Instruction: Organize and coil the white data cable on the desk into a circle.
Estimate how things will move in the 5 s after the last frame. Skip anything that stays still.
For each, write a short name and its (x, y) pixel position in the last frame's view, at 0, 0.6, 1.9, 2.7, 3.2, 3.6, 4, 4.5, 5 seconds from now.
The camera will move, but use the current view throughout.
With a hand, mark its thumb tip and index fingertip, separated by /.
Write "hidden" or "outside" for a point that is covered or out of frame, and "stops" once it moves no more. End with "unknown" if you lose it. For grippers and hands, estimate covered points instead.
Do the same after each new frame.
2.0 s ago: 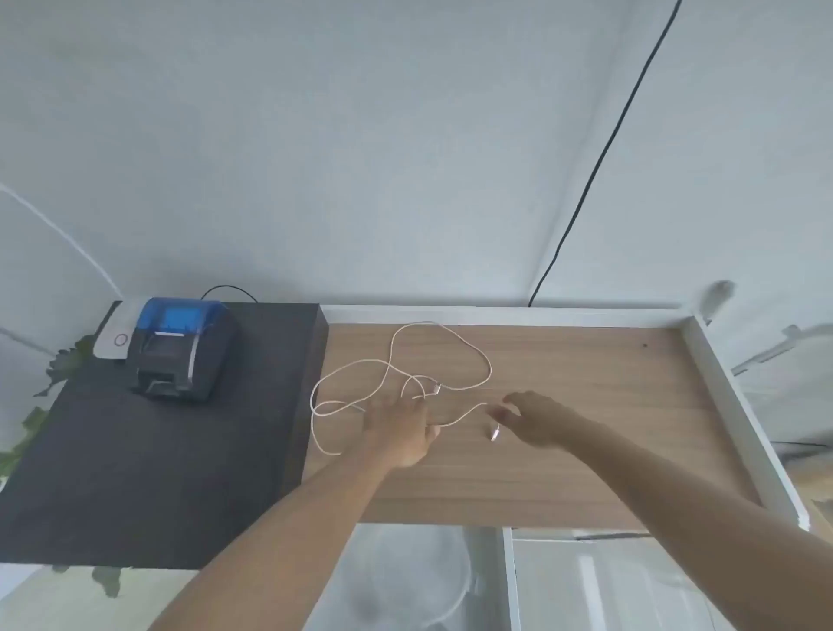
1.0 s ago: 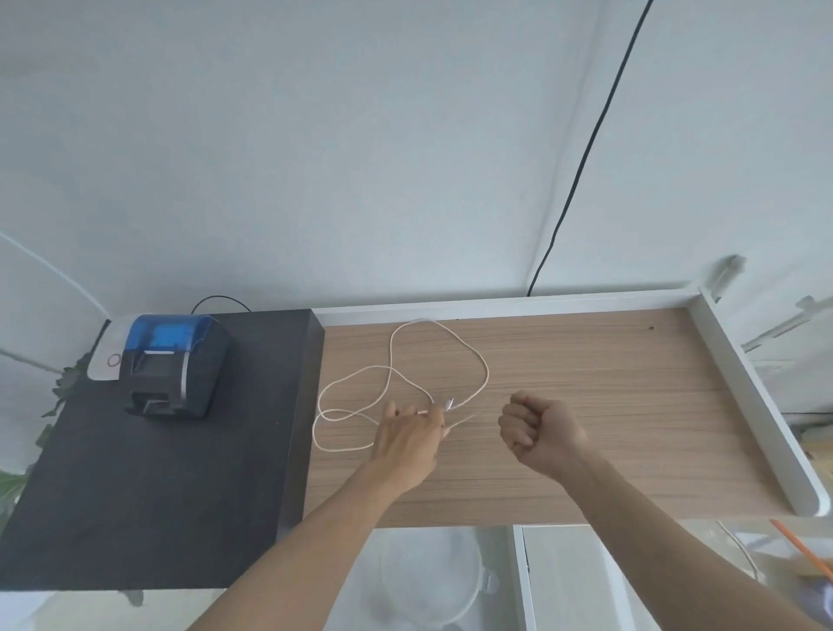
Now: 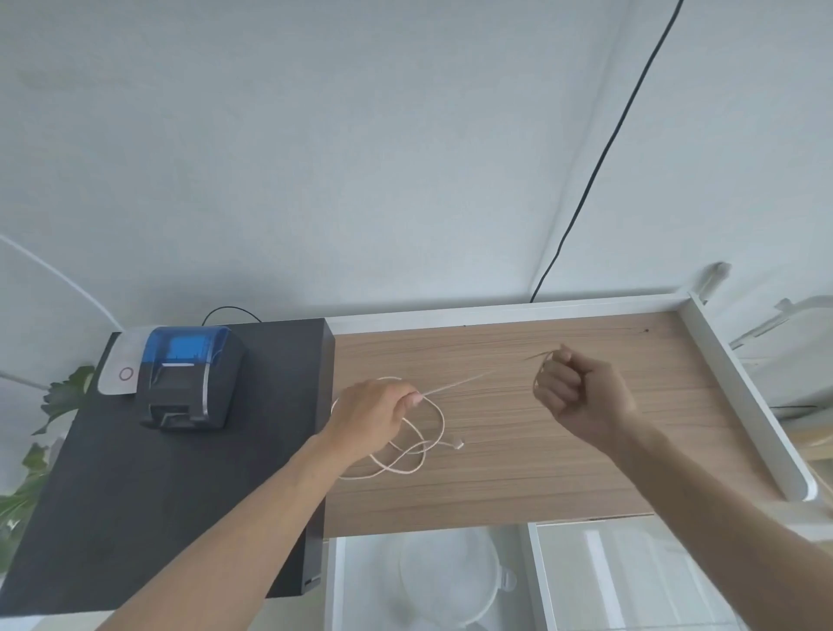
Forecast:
white data cable: (419, 423) (411, 410) (408, 396) (402, 388) (437, 410) (441, 381) (482, 395) (526, 398) (481, 405)
left hand: (414, 389)/(413, 405) (392, 385)/(389, 402) (391, 392)/(382, 415) (378, 379)/(376, 403) (404, 423)/(406, 447) (385, 381)/(389, 399) (384, 429)/(382, 457) (367, 399)/(372, 423) (407, 442)/(409, 470)
right hand: (553, 353)/(569, 366) (522, 365)/(550, 387) (501, 391)/(504, 394) (496, 410)/(536, 421) (544, 334)/(527, 330) (510, 376)/(552, 391) (585, 338)/(573, 327) (527, 375)/(556, 392) (497, 374)/(491, 381)

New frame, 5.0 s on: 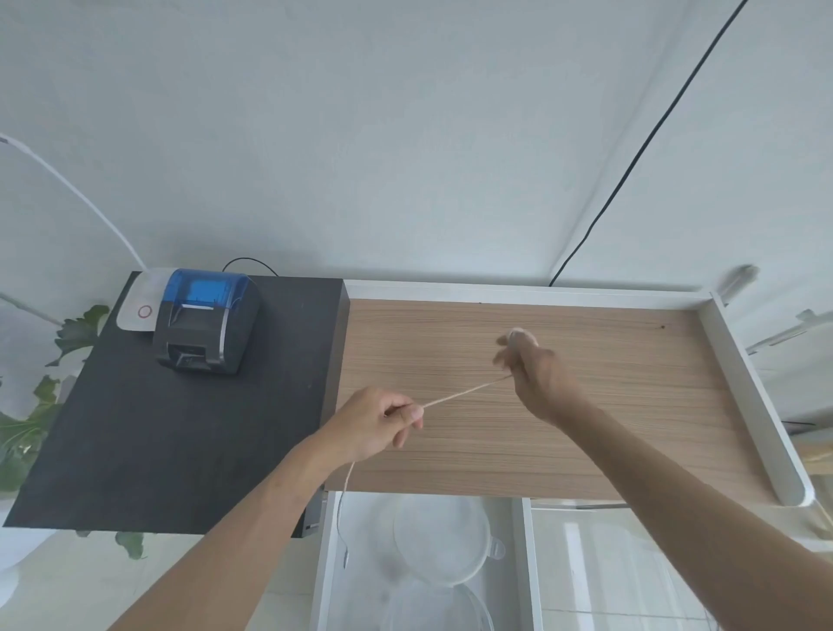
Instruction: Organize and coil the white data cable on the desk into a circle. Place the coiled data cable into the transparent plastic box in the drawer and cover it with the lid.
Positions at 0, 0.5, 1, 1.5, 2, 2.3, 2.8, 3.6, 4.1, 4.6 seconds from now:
white data cable: (495, 377) (556, 346) (486, 381) (538, 345) (496, 374) (481, 394) (496, 456) outside (444, 628) outside
left hand: (419, 404)/(417, 431) (396, 385)/(397, 411) (409, 358)/(408, 383) (433, 394)/(430, 416) (445, 390)/(448, 406) (437, 374)/(443, 381) (414, 426)/(399, 391) (413, 433)/(398, 396) stops
right hand: (513, 349)/(506, 355) (580, 325)/(584, 332) (506, 392)/(554, 409) (562, 317)/(551, 317) (487, 400)/(496, 388) (481, 398)/(520, 418) (491, 447)/(523, 464) (430, 622)/outside outside outside

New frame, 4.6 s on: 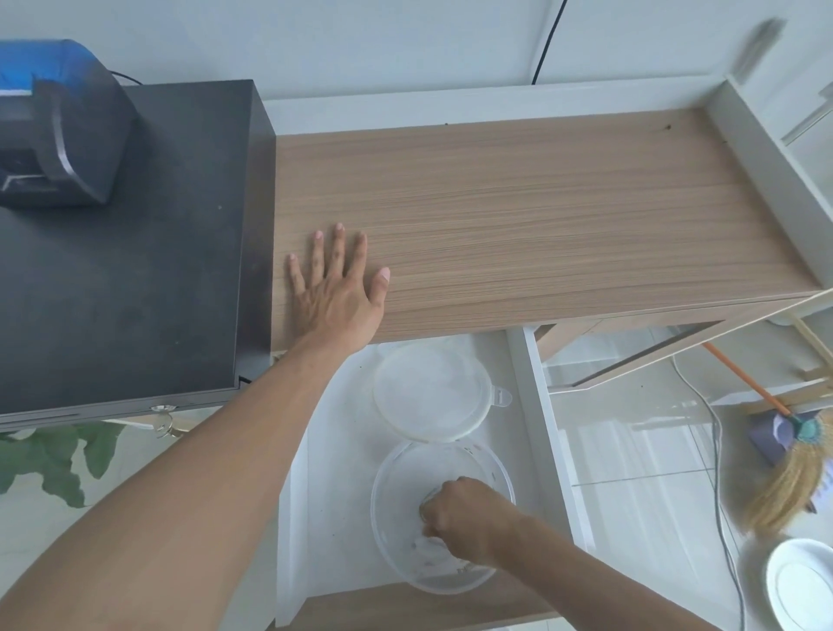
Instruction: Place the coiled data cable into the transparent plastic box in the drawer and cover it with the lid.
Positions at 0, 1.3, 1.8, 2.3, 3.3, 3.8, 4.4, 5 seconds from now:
white data cable: (431, 510) (433, 509) (417, 450) stops
round translucent plastic lid: (433, 390) (433, 390) (433, 390) (429, 391) (420, 426) stops
round transparent plastic box: (442, 515) (442, 515) (442, 515) (442, 515) (433, 456) (424, 443) (421, 442) (421, 436)
left hand: (379, 267)/(356, 233) (380, 295)/(357, 258) (382, 399)/(362, 367) (394, 383)/(368, 394) (364, 419)/(350, 428) (360, 434)/(356, 465) (359, 445)/(359, 430) (354, 438)/(357, 439)
right hand: (443, 515)/(447, 524) (448, 527)/(438, 514) (467, 441)/(478, 407) (466, 380)/(492, 396) (464, 411)/(468, 395) (474, 422)/(477, 388) (472, 436)/(471, 394) (470, 424)/(472, 385)

